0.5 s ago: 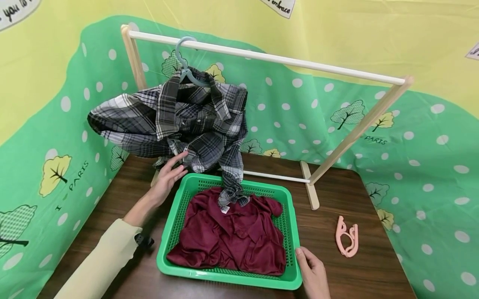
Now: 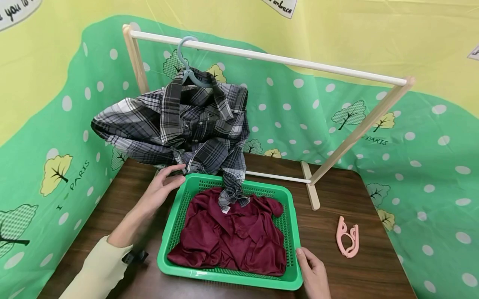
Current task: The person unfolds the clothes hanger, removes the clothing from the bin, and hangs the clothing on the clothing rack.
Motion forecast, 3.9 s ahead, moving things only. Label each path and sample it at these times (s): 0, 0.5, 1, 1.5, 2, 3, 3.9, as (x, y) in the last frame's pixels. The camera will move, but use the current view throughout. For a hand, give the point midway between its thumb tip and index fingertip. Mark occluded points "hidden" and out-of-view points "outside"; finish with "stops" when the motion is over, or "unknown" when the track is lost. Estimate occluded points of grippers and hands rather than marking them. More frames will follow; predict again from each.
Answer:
left hand: (191, 172) (212, 184) (234, 195) (240, 198) (229, 173) (210, 157) (201, 171)
right hand: (304, 249) (304, 250) (304, 250) (303, 250) (304, 250) (298, 257) (294, 259)

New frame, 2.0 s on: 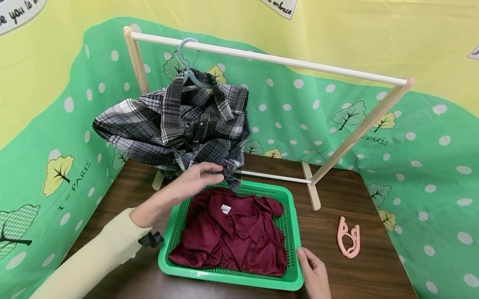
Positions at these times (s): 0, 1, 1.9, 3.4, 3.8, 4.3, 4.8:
left hand: (229, 173) (210, 157) (201, 172) (173, 220) stops
right hand: (304, 250) (299, 257) (295, 259) (295, 260) (298, 260) (321, 252) (353, 240)

